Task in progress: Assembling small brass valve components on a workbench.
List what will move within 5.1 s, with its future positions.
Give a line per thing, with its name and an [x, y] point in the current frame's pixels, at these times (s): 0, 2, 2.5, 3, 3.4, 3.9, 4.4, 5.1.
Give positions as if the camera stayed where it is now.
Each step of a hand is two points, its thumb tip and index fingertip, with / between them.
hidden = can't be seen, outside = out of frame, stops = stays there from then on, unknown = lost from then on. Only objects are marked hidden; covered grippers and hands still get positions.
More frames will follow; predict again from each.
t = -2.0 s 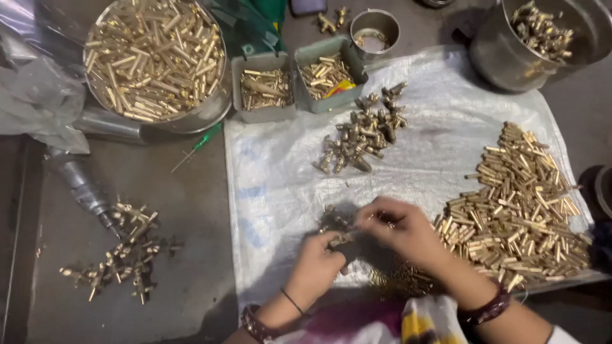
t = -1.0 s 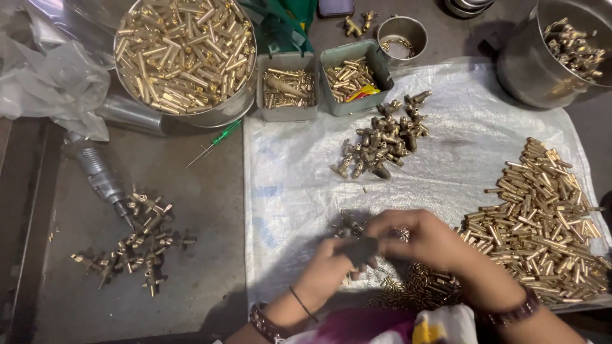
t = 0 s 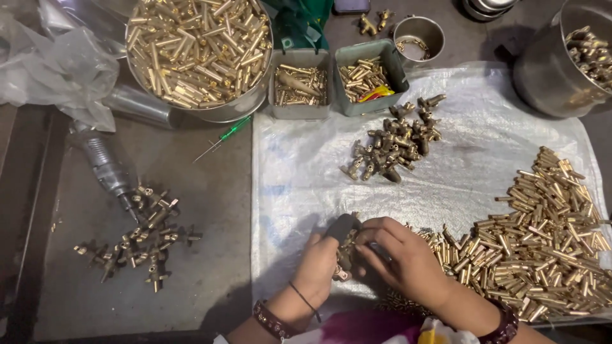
brass valve body: hidden [355, 238] [355, 244] [368, 231] [374, 237] [319, 216] [371, 221] [372, 249]
brass spindle rod: hidden hidden hidden hidden hidden [455, 229] [401, 217] [384, 232]
left hand: [343, 225]/[359, 229] [339, 251]/[339, 235] [361, 260]/[364, 234] [361, 245]/[378, 220] [374, 250]/[374, 234] [332, 236]/[338, 212] [371, 241]/[384, 219] [380, 239]/[379, 252]

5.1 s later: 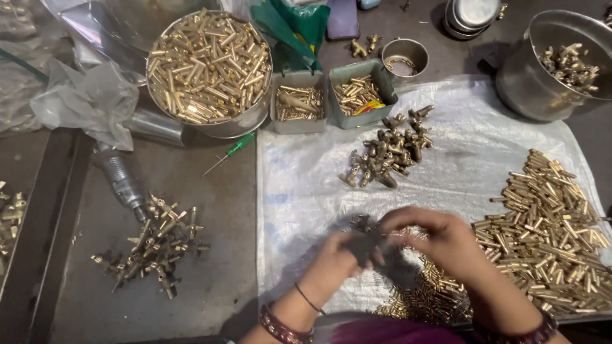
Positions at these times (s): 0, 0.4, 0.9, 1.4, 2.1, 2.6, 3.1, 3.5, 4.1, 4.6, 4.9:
brass valve body: [368, 256] [346, 251] [354, 258] [354, 264] [345, 266] hidden hidden hidden hidden hidden hidden
brass valve body: hidden hidden hidden hidden [387, 182] [349, 233] [334, 230] [327, 226] [345, 239] [349, 248] [345, 235]
left hand: [375, 246]/[375, 259] [343, 232]/[357, 254] [344, 239]/[356, 248] [348, 247]/[364, 254] [351, 235]/[355, 263] [358, 251]/[356, 226] [343, 233]/[347, 220] [335, 241]/[343, 223] [346, 257]/[357, 236] [352, 262]/[360, 250] [357, 247]/[361, 239]
right hand: [395, 244]/[386, 231] [381, 251]/[377, 238] [370, 254]/[365, 243] [370, 265]/[367, 253] [379, 200]/[380, 178] [374, 218]/[372, 198] [367, 239]/[359, 228] [361, 249]/[359, 240] [369, 246]/[362, 232] [361, 254]/[355, 243] [438, 217]/[439, 194]

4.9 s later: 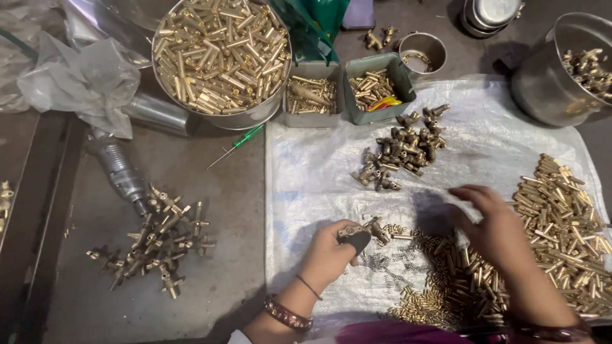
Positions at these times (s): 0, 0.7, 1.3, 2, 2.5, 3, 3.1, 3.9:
brass valve body: [352, 232] [355, 234] [356, 238] [355, 239] [358, 246] [361, 247] [360, 247] [356, 262]
brass spindle rod: hidden [481, 210] [379, 237] [377, 233] [367, 238] [367, 241] [366, 241] hidden
left hand: [364, 245]/[369, 236] [357, 250]/[367, 235] [355, 257]/[370, 232] [358, 257]/[368, 235] [363, 259]/[372, 237] [370, 262]/[369, 257] [370, 262]/[370, 260] [371, 242]/[380, 249]
right hand: [447, 218]/[449, 194] [476, 232]/[482, 217] [384, 251]/[374, 239] [385, 237]/[381, 228] [378, 239]/[369, 229] [376, 241]/[368, 232] [375, 242]/[368, 233] [378, 252]/[371, 240]

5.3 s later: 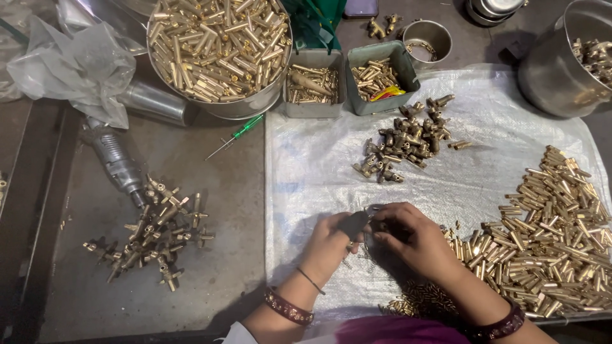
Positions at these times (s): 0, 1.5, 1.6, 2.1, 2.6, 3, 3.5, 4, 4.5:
brass valve body: [352, 241] [352, 245] [352, 245] [344, 234] [346, 237] [349, 242] [356, 254] [357, 258] [350, 245]
brass valve body: hidden [365, 199] [358, 175] stops
left hand: [360, 222]/[368, 231] [362, 224]/[369, 239] [362, 224]/[369, 239] [344, 210]/[357, 224] [352, 218]/[361, 225] [355, 225]/[365, 230] [372, 234]/[373, 244] [377, 236]/[375, 250] [357, 227]/[367, 234]
right hand: [379, 239]/[379, 218] [392, 210]/[386, 198] [387, 216]/[381, 203] [363, 255]/[358, 239] [374, 253]/[366, 238] [380, 241]/[375, 226] [375, 249]/[369, 231] [376, 250]/[368, 239] [380, 249]/[381, 230]

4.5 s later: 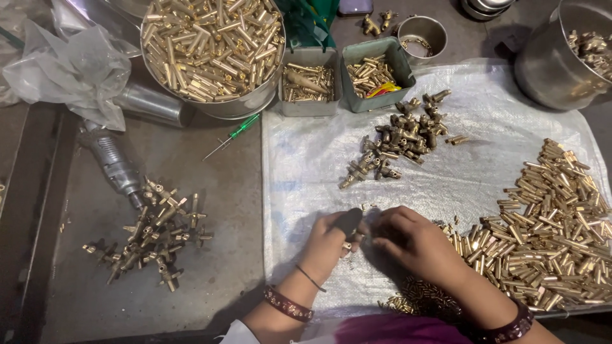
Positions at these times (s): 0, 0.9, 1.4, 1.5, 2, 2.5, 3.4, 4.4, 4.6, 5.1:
brass valve body: hidden hidden hidden hidden hidden hidden hidden [394, 175] [390, 171] [312, 198]
left hand: [357, 225]/[366, 231] [358, 216]/[365, 231] [355, 215]/[364, 230] [357, 215]/[364, 229] [353, 217]/[363, 228] [350, 210]/[359, 226] [341, 203]/[352, 220] [354, 219]/[360, 232] [346, 212]/[358, 217] [329, 210]/[328, 194]
right hand: [379, 246]/[380, 227] [379, 245]/[373, 224] [391, 230]/[389, 218] [394, 226]/[392, 214] [417, 214]/[415, 203] [398, 223]/[395, 209] [363, 229]/[364, 218] [384, 191]/[388, 178] [390, 177]/[393, 165] [376, 220]/[373, 207]

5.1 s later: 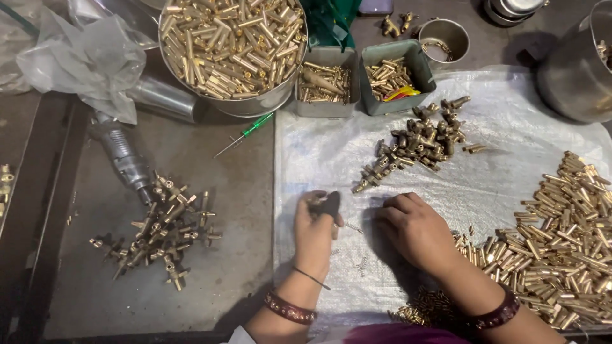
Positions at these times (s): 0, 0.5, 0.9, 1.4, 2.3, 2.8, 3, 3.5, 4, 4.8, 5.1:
brass valve body: [319, 202] [358, 229] [333, 205] [335, 204] [362, 226] [367, 235] [366, 238] [353, 234] [351, 234] [352, 245] [365, 253]
brass spindle rod: hidden hidden hidden hidden [431, 170] [375, 228] [374, 232] hidden hidden hidden hidden
left hand: [336, 214]/[336, 199] [365, 243]/[361, 227] [349, 221]/[345, 196] [340, 216]/[347, 196] [376, 236]/[382, 229] [371, 249]/[377, 233] [378, 250]/[383, 240] [362, 211]/[368, 226] [346, 201]/[363, 225] [359, 215]/[370, 228] [378, 233]/[378, 238]
right hand: [384, 226]/[381, 213] [375, 228]/[373, 216] [372, 229]/[367, 208] [412, 226]/[410, 211] [448, 181]/[444, 173] [381, 225]/[379, 223] [381, 236]/[382, 225] [394, 204]/[391, 194] [380, 215]/[377, 203] [370, 231]/[372, 223] [367, 198]/[366, 182]

